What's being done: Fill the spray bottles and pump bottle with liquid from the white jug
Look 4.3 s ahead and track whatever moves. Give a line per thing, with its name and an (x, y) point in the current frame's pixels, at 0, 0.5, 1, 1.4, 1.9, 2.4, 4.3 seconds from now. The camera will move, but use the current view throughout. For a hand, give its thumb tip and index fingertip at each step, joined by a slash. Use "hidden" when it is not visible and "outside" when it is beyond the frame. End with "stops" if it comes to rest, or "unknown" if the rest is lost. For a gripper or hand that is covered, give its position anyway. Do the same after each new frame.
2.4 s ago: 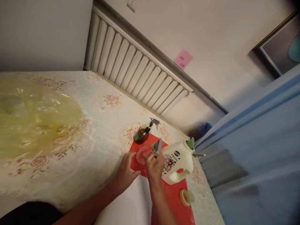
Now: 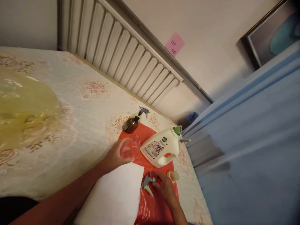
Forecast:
white detergent jug with green spout: (162, 148) (161, 147) (159, 145) (166, 139) (171, 161) (169, 172) (169, 168)
right hand: (156, 182)/(154, 174) (171, 155)/(172, 151) (168, 150)/(169, 148) (175, 141)/(177, 141) (180, 153)/(180, 151) (178, 160)/(178, 159) (177, 155)/(174, 152)

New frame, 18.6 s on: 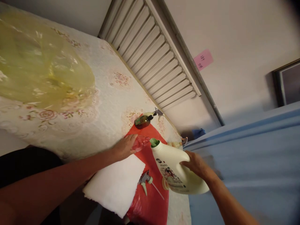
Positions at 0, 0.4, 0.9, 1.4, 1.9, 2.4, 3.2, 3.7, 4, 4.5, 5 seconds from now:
white detergent jug with green spout: (178, 168) (176, 160) (172, 149) stops
grey and green trigger spray head with tube: (145, 179) (145, 179) (145, 179) (145, 179) (145, 179) (146, 178) (177, 165) (183, 144) (168, 140) (153, 139) (151, 140)
right hand: (182, 162)/(182, 160) (183, 160)/(183, 159) (176, 157)/(177, 153) (170, 159)/(172, 156) (172, 170)/(176, 167) (152, 183)/(152, 178) (172, 167)/(175, 159) (174, 141)/(179, 136) (163, 140)/(166, 135) (150, 140)/(149, 137) (148, 142)/(148, 139)

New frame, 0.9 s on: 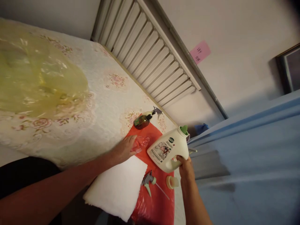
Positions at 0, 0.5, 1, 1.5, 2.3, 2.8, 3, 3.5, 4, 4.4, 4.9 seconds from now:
grey and green trigger spray head with tube: (149, 180) (149, 180) (149, 180) (149, 179) (179, 164) (184, 142) (168, 138) (153, 139) (151, 140) (150, 137) (150, 137)
right hand: (178, 156)/(179, 151) (172, 158)/(174, 155) (175, 169)/(179, 165) (155, 184)/(155, 178) (174, 166)/(177, 158) (173, 140)/(178, 135) (162, 139)/(165, 133) (149, 141)/(148, 138) (147, 143)/(147, 139) (145, 139)/(150, 139) (145, 141)/(148, 139)

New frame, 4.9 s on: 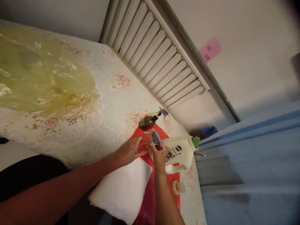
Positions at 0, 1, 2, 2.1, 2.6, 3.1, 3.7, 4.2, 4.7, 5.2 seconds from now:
clear pink spray bottle: (143, 146) (143, 146) (144, 147) (145, 147) (159, 162) (180, 195) (193, 177) (184, 164) (185, 166) (187, 168)
grey and green trigger spray head with tube: (156, 138) (159, 139) (158, 138) (160, 137) (184, 156) (207, 192) (213, 176) (200, 162) stops
left hand: (140, 153)/(144, 139) (140, 153)/(144, 138) (138, 153)/(140, 134) (137, 154)/(140, 134) (134, 154)/(139, 138) (135, 157)/(140, 149) (134, 162)/(136, 151) stops
right hand: (151, 143)/(154, 141) (152, 143)/(152, 140) (141, 147)/(149, 140) (143, 146)/(150, 140) (159, 167)/(164, 157) (183, 202)/(187, 189) (196, 177)/(199, 174) (186, 164)/(189, 162) unknown

